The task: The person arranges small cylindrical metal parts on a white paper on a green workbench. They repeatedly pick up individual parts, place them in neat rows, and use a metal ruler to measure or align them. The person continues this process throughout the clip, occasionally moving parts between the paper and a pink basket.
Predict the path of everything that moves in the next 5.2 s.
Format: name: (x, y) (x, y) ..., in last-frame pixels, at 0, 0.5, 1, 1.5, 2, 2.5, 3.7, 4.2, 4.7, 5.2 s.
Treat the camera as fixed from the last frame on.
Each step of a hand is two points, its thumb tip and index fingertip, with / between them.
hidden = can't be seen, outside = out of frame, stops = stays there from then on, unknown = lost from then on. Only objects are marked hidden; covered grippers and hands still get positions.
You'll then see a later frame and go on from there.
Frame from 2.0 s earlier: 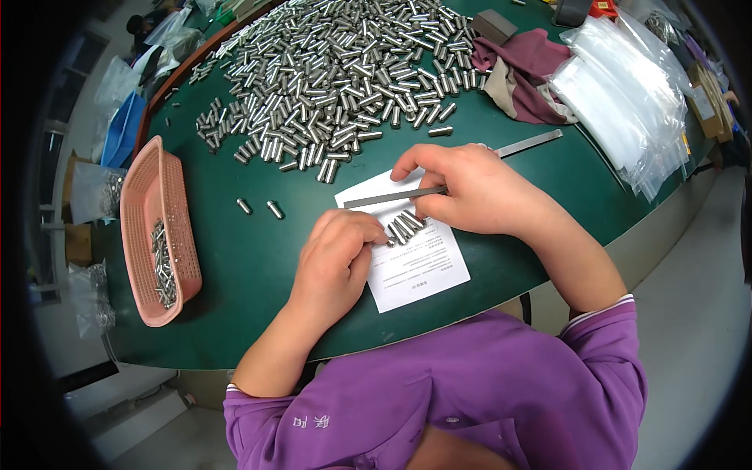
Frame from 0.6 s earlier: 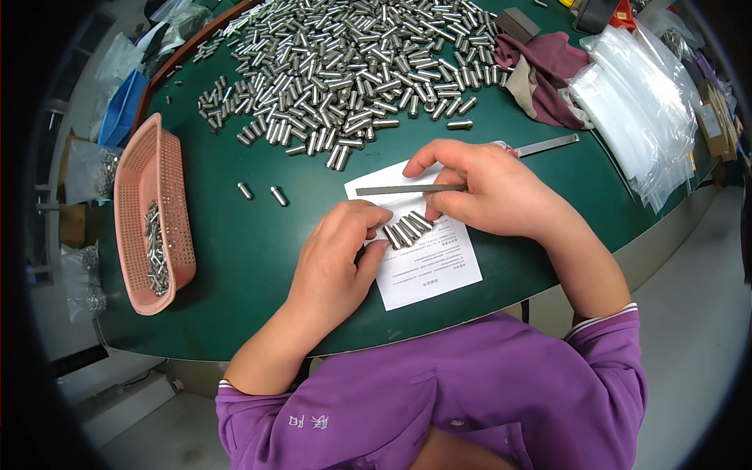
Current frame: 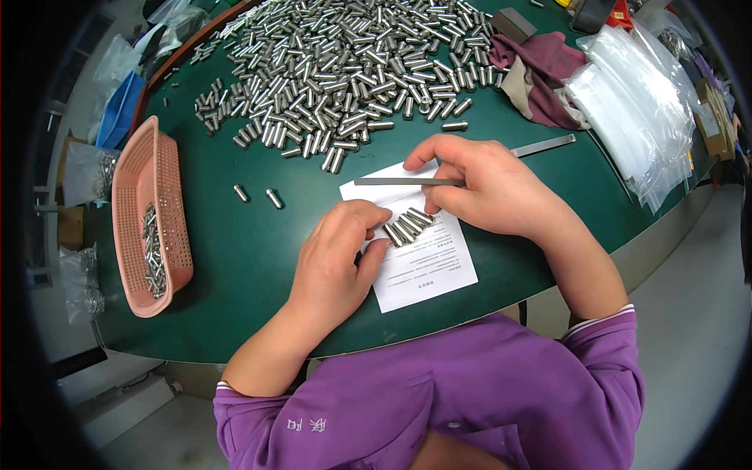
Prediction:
flat metal file: (408, 181) (409, 176) (401, 186) (414, 144) (402, 174) (399, 182) (395, 191) (393, 198) (392, 202) (396, 196)
steel cylindrical pin: (392, 235) (396, 232) (390, 235) (387, 234) (380, 238) stops
steel cylindrical pin: (421, 215) (421, 211) (419, 215) (422, 211) (422, 211) (417, 221) (411, 228) (411, 228) (405, 231) (404, 230)
small row of steel pins: (407, 226) (409, 221) (405, 226) (405, 223) (403, 224) (399, 229) (393, 235) stops
left hand: (379, 243)/(384, 218) (385, 243)/(383, 213) (406, 250)/(388, 217) (396, 243)/(389, 217) (395, 247)/(390, 213) (387, 252)/(381, 213) (363, 249)/(369, 214) (347, 243)/(357, 216) (353, 243)/(359, 218) (362, 246)/(371, 219)
right hand: (437, 195)/(419, 170) (439, 191)/(422, 166) (428, 205)/(405, 181) (437, 160)/(426, 142) (432, 186)/(415, 166) (424, 194)/(407, 174) (418, 203)/(405, 184) (420, 211)/(399, 189) (415, 214)/(400, 196) (417, 208)/(405, 189)

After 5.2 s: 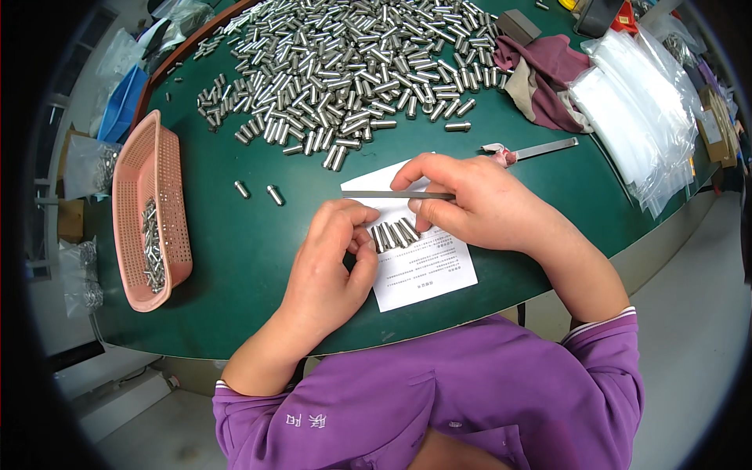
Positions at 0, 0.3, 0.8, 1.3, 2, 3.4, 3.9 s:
flat metal file: (397, 195) (396, 204) (392, 199) (393, 191) (370, 222) stops
steel cylindrical pin: (376, 240) (374, 239) (372, 240) (365, 214) (382, 220) (385, 212) (383, 214)
left hand: (363, 245)/(372, 218) (364, 245)/(371, 219) (369, 239)/(367, 212) (368, 225)/(366, 184) (382, 233)/(379, 194) stops
right hand: (419, 208)/(407, 189) (429, 230)/(410, 201) (425, 235)/(405, 201) (419, 201)/(419, 181) (400, 211)/(420, 181) (395, 210)/(415, 189) (396, 209)/(416, 188)

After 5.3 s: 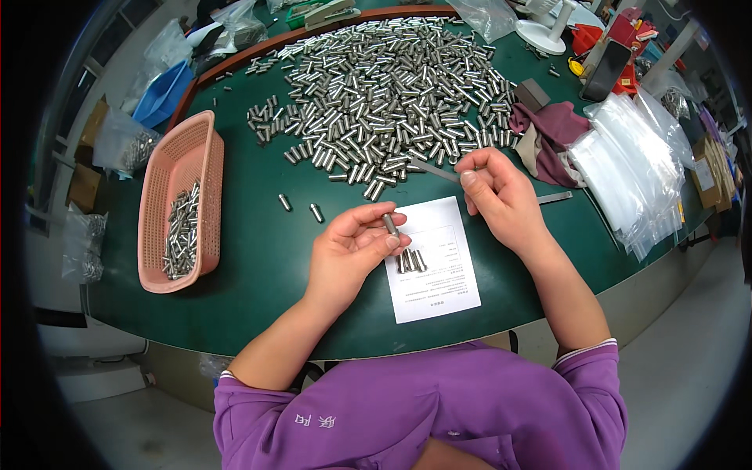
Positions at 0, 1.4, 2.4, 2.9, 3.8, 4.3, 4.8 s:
flat metal file: (439, 173) (417, 247) (428, 231) (418, 269) (437, 213) (431, 227) (423, 225)
steel cylindrical pin: (390, 226) (404, 261) (404, 261) (404, 261) (404, 261) (417, 259) (415, 259)
steel cylindrical pin: (419, 260) (419, 260) (442, 252) stops
small row of steel pins: (407, 261) (407, 261) (407, 261) (413, 257) (428, 256) stops
left hand: (392, 237)/(389, 203) (400, 281)/(392, 198) (411, 282)/(389, 195) (403, 274)/(371, 188) (405, 278)/(389, 195) (403, 277)/(391, 197) (403, 262)/(386, 196)
right hand: (460, 175)/(463, 173) (449, 268)/(431, 244) (452, 245)/(441, 225) (429, 274)/(438, 255) (458, 238)/(446, 213) (457, 255)/(437, 220) (444, 260)/(425, 215)

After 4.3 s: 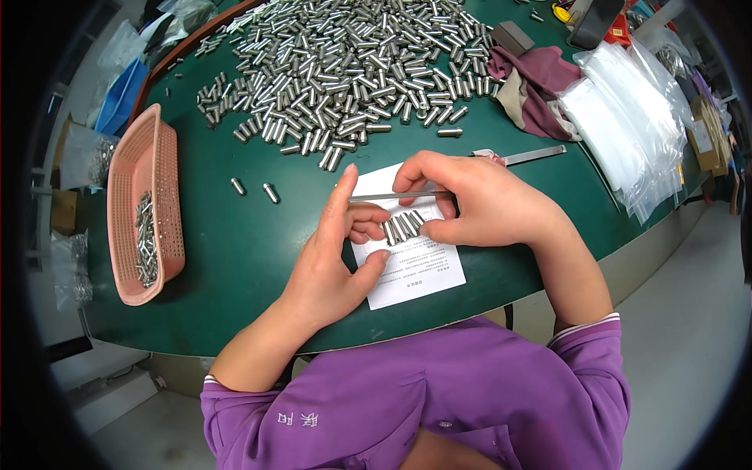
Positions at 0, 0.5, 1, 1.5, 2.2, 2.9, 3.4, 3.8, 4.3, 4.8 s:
flat metal file: (401, 195) (390, 194) (409, 199) (453, 121) (402, 201) (407, 161) (395, 185) (404, 159) (406, 160) (403, 165)
steel cylindrical pin: (389, 234) (385, 234) (373, 216) (367, 210) (370, 230) (384, 239) (394, 241) (402, 233) stops
steel cylindrical pin: (418, 220) (418, 219) (419, 220) (419, 220) (419, 220) (419, 220) (412, 211) (402, 200) stops
left hand: (376, 254)/(350, 165) (373, 239)/(344, 164) (373, 232)/(371, 193) (366, 227)/(366, 186) (360, 242)/(367, 218) (371, 242)/(399, 218) (384, 253)/(398, 221) (383, 260)/(404, 206) (383, 238)/(374, 156) unknown
right hand: (435, 225)/(408, 187) (419, 233)/(391, 183) (409, 239)/(382, 196) (435, 147)/(430, 109) (433, 225)/(435, 209) (430, 185)/(428, 171) (431, 207)/(416, 184) (430, 184)/(421, 162) (435, 180)/(426, 163) (433, 187)/(420, 167)

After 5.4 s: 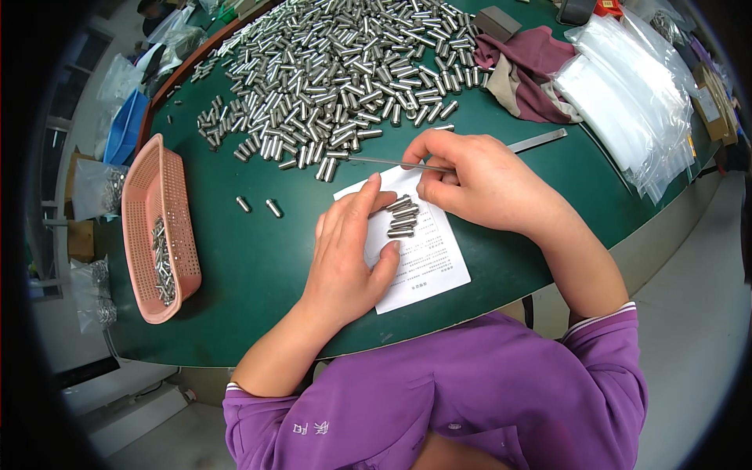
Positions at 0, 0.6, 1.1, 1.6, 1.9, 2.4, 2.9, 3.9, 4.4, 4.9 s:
flat metal file: (399, 163) (388, 178) (373, 202) (378, 193) (361, 206) (381, 190) (352, 215) (396, 171) (382, 171) (377, 191)
steel cylindrical pin: (399, 203) (405, 196) (381, 224) (357, 214) (359, 219) (353, 214) (362, 219) (349, 214) stops
left hand: (384, 246)/(377, 173) (389, 246)/(393, 205) (371, 225)/(378, 194) (350, 217)/(352, 189) (360, 222)/(359, 195) (347, 219)/(350, 194) (357, 223)/(359, 196) (340, 218)/(349, 185) (337, 215)/(345, 182) (347, 217)/(349, 188)
right hand: (431, 184)/(417, 164) (420, 194)/(399, 171) (396, 210)/(376, 182) (401, 189)/(412, 185) (386, 203)/(395, 199) (407, 184)/(416, 182) (389, 201)/(399, 197) (420, 168)/(428, 165) (410, 170)/(419, 167) (401, 186)/(411, 182)

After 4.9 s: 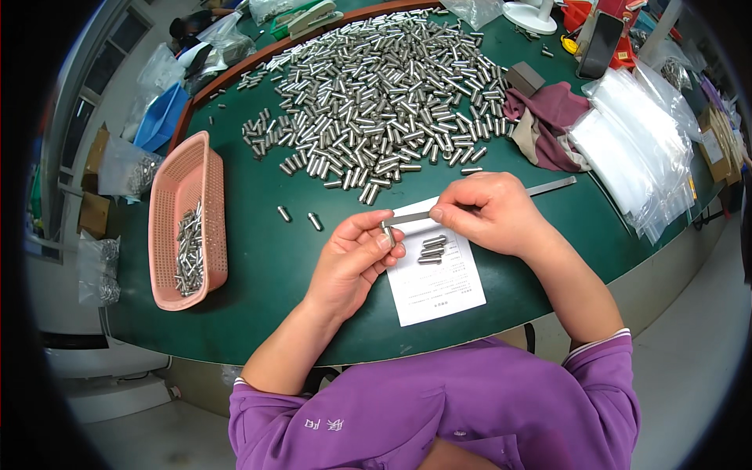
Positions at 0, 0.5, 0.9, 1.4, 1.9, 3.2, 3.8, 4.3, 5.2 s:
flat metal file: (414, 217) (391, 236) (397, 229) (404, 225) (416, 216) (420, 211) (432, 171) (429, 172) (420, 219)
steel cylindrical pin: (389, 234) (399, 242) (400, 242) (394, 238) (383, 233) (380, 237) (424, 233) (431, 245) (430, 244)
left hand: (384, 237)/(388, 213) (393, 244)/(396, 219) (393, 240)/(394, 217) (389, 239)/(389, 221) (383, 237)/(382, 218) (378, 240)/(383, 219) (411, 238)/(426, 225) (406, 278)/(416, 206) (413, 287)/(401, 216)
right hand: (435, 215)/(442, 213) (422, 226)/(427, 222) (423, 227)/(429, 223) (426, 223)/(433, 220) (436, 216)/(444, 213) (442, 208)/(449, 208) (459, 174)/(473, 180) (456, 175)/(467, 177) (461, 236)/(444, 235)

